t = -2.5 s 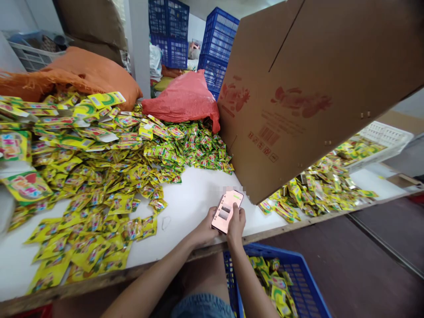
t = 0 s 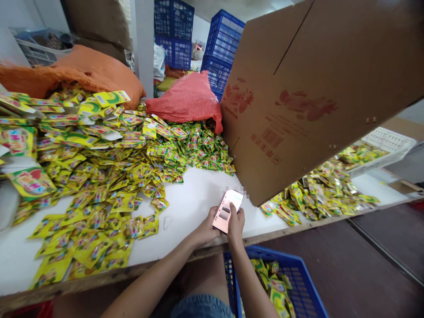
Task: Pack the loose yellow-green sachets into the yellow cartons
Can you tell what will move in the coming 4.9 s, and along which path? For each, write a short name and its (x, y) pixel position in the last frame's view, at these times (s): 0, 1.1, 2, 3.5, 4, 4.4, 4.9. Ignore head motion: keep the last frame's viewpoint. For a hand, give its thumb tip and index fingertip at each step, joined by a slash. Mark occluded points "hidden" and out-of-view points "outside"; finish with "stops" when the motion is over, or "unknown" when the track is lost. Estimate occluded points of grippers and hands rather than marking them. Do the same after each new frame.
left hand: (225, 233)/(223, 208) (225, 234)/(220, 208) (223, 233)/(219, 208) (223, 234)/(219, 207) (225, 233)/(219, 206) (224, 233)/(215, 201) (223, 233)/(214, 201)
right hand: (232, 204)/(232, 207) (221, 214)/(229, 203) stops

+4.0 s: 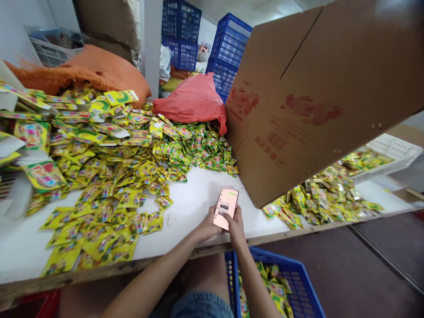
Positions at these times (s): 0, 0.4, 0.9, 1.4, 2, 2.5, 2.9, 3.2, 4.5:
right hand: (225, 213)/(231, 202) (224, 212)/(231, 201) (225, 212)/(232, 201) (226, 210)/(231, 200) (226, 208)/(231, 198) (226, 205)/(231, 202) (224, 203)/(231, 206) (225, 202)/(231, 205) (231, 200)/(231, 203)

